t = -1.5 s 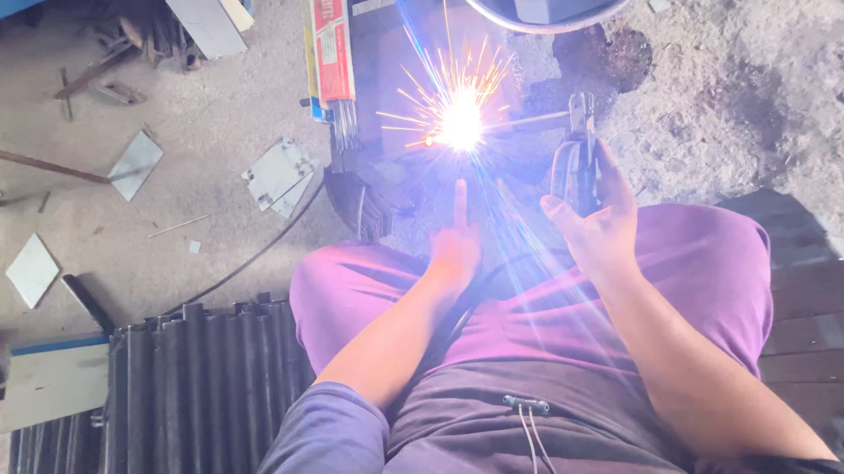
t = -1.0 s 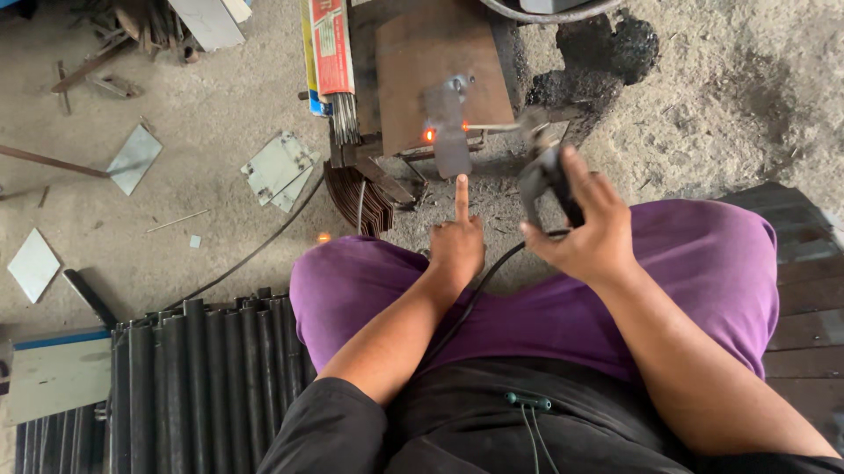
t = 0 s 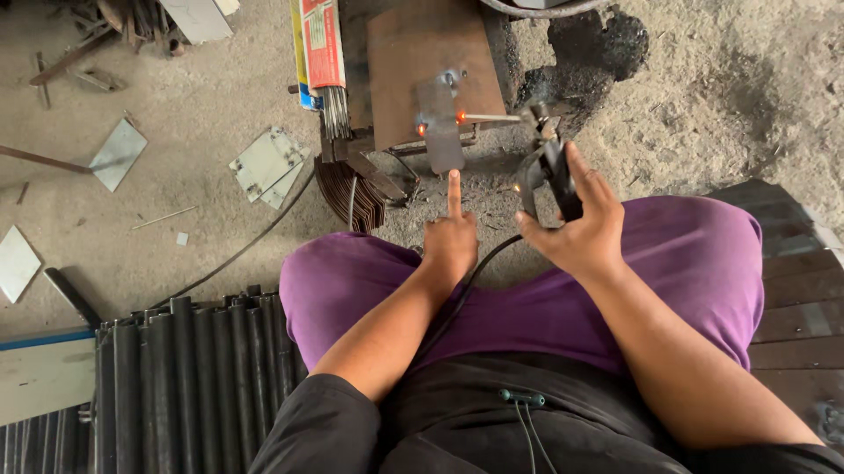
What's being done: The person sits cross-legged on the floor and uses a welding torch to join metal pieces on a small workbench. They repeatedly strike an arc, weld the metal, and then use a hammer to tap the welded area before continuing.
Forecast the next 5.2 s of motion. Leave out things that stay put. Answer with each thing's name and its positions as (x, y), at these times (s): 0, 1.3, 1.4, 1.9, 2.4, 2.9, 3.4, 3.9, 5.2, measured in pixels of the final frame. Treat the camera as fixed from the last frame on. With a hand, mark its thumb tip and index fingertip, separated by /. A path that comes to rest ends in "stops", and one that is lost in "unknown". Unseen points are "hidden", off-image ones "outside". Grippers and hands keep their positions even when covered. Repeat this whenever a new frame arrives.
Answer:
black welding electrode holder: (554, 174) (562, 156) (563, 155) (554, 155) (548, 152) (550, 157) (552, 155) (561, 149) (395, 176)
left hand: (464, 234)/(463, 228) (474, 220)/(469, 216) (472, 222)/(469, 221) (464, 229)/(465, 224) (470, 209)/(463, 176) (467, 231)/(468, 226) (470, 233)/(470, 226) (493, 239)/(474, 217) (496, 250)/(495, 231)
right hand: (524, 214)/(573, 142) (532, 199)/(579, 130) (531, 196)/(580, 132) (520, 198)/(574, 131) (520, 197)/(559, 138) (518, 199)/(558, 136) (519, 200)/(567, 132) (535, 189)/(576, 125) (409, 198)/(393, 166)

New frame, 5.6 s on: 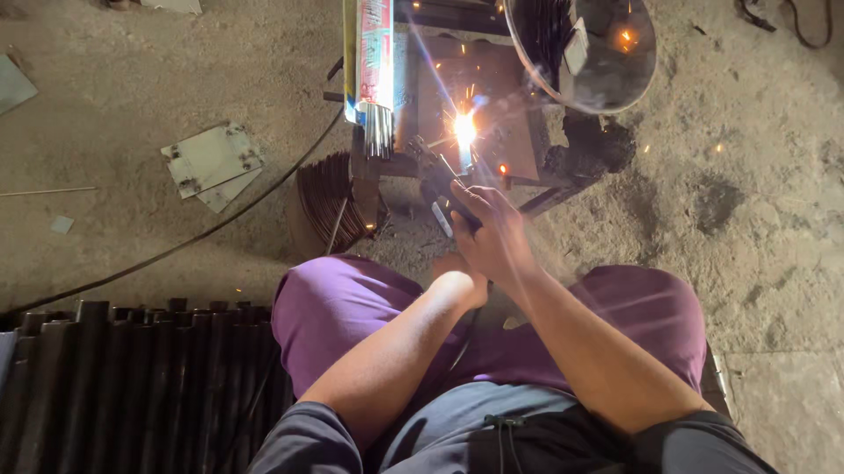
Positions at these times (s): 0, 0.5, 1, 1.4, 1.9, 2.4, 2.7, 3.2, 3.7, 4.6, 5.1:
black welding electrode holder: (447, 192) (448, 189) (448, 188) (448, 189) (449, 195) (447, 203) (451, 205) (451, 200) (451, 200) (452, 199) (473, 201)
left hand: (481, 283)/(477, 267) (481, 282)/(478, 267) (481, 280)/(482, 267) (480, 284)/(479, 267) (486, 278)/(484, 265) (484, 276)/(483, 263) (480, 278)/(477, 266) (479, 276)/(477, 266) (479, 277)/(474, 268) (475, 275)/(472, 264) (463, 275)/(462, 260)
right hand: (455, 216)/(455, 183) (458, 215)/(459, 181) (459, 214)/(458, 181) (459, 216)/(458, 181) (464, 225)/(460, 194) (466, 232)/(461, 203) (469, 231)/(467, 202) (464, 230)/(461, 198) (464, 227)/(461, 196) (464, 227)/(462, 195) (487, 210)/(497, 178)

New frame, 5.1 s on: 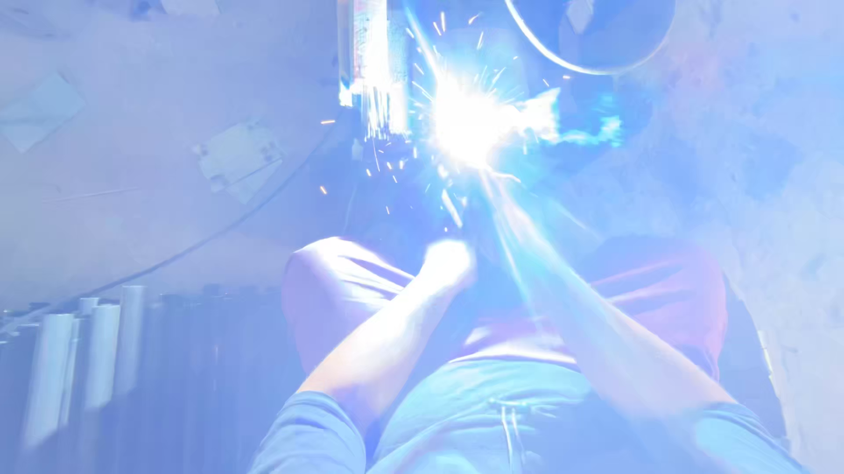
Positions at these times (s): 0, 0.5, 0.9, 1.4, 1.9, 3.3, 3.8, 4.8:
black welding electrode holder: (458, 187) (578, 166) (559, 163) (544, 166) (546, 167) (550, 166) (543, 175) (575, 136)
rusty plate with welded bracket: (471, 95) (471, 95) (471, 95) (471, 95) (471, 95) (471, 95) (472, 107) (474, 129)
left hand: (466, 262)/(466, 247) (460, 258)/(459, 243) (457, 255)/(454, 240) (447, 252)/(450, 238) (444, 247)/(439, 230) (454, 239)/(439, 217) (433, 184)/(451, 187) (394, 167)/(409, 198)
right hand: (473, 195)/(480, 162) (540, 195)/(593, 156) (524, 198)/(562, 158) (512, 199)/(556, 156) (512, 200)/(559, 158) (517, 201)/(552, 151) (515, 197)/(552, 157) (555, 171)/(582, 133)

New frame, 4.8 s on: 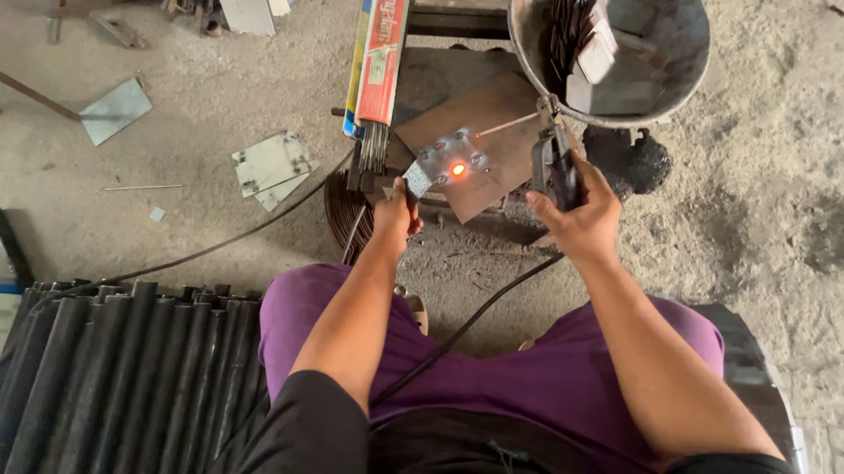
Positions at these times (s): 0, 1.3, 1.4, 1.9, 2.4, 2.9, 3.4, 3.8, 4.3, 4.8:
black welding electrode holder: (557, 158) (563, 152) (565, 150) (568, 151) (566, 149) (566, 152) (559, 154) (619, 145) (770, 374) (736, 386)
rusty plate with welded bracket: (472, 145) (476, 144) (475, 144) (480, 141) (481, 138) (483, 138) (484, 138) (491, 133) (492, 131) (580, 129)
left hand: (398, 179)/(410, 210) (406, 210)/(410, 207) (402, 213)/(405, 208) (407, 207)/(410, 205) (405, 208)/(411, 202) (409, 203)/(415, 198) (412, 200)/(416, 195) (408, 191)/(414, 189) (409, 174)/(415, 186) (478, 95)/(487, 123)
right hand: (530, 195)/(568, 155) (539, 184)/(557, 153) (539, 181)/(557, 152) (541, 178)/(559, 148) (540, 183)/(559, 145) (537, 187)/(557, 143) (533, 192)/(556, 145) (601, 158)/(625, 131) (811, 368)/(765, 350) (724, 379)/(710, 386)

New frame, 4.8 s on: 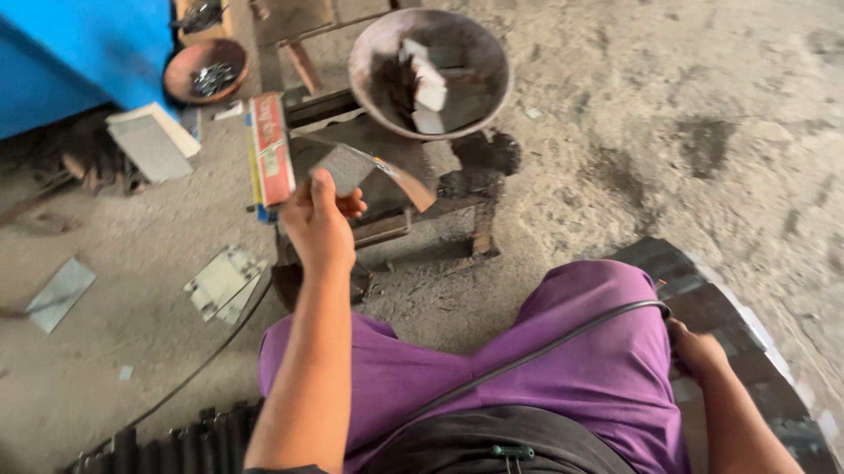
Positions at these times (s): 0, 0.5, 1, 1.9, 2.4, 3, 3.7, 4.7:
black welding electrode holder: (670, 323) (737, 303) (737, 303) (737, 303) (737, 303) hidden hidden hidden
rusty plate with welded bracket: (376, 169) (687, 189) outside (829, 429) outside hidden hidden hidden
curved rusty metal plate: hidden hidden hidden hidden hidden hidden (360, 325) (342, 339)
left hand: (321, 170)/(342, 187) (505, 85)/(509, 103) (729, 78)/(715, 128) (516, 178)/(513, 189) (474, 183)/(476, 183) (422, 285)/(441, 271) (384, 329)/(380, 339) (356, 353)/(359, 357)
right hand: (666, 322)/(662, 334) (725, 279)/(722, 289) outside (747, 423)/(721, 413) outside (562, 288)/(564, 267) (596, 311)/(593, 287) (611, 297)/(604, 272)

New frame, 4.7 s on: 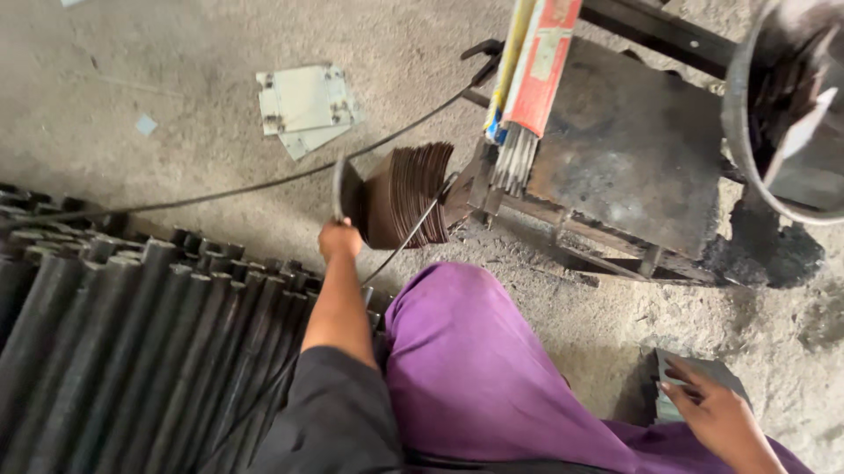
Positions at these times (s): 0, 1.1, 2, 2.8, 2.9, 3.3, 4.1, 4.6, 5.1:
curved rusty metal plate: (343, 192) (662, 187) (656, 171) (656, 171) (656, 171) (653, 173) (635, 169) (650, 173) (650, 173)
bent grey metal bracket: hidden outside (808, 169) (693, 280) (676, 277) (631, 248) (628, 236) stops
left hand: (346, 217)/(343, 221) (594, 216)/(630, 202) (615, 246)/(623, 208) (639, 280)/(633, 270) (626, 273)/(626, 264) (592, 254)/(598, 243) (590, 240)/(590, 235) (603, 243)/(601, 237) (598, 239)/(596, 232)
right hand: (666, 386)/(671, 357) (786, 365)/(782, 332) (762, 175)/(787, 161) (645, 316)/(681, 265) (632, 317)/(664, 268) (680, 250)/(681, 254) (654, 248)/(670, 255) (797, 317)/(788, 304) (702, 438)/(709, 442)

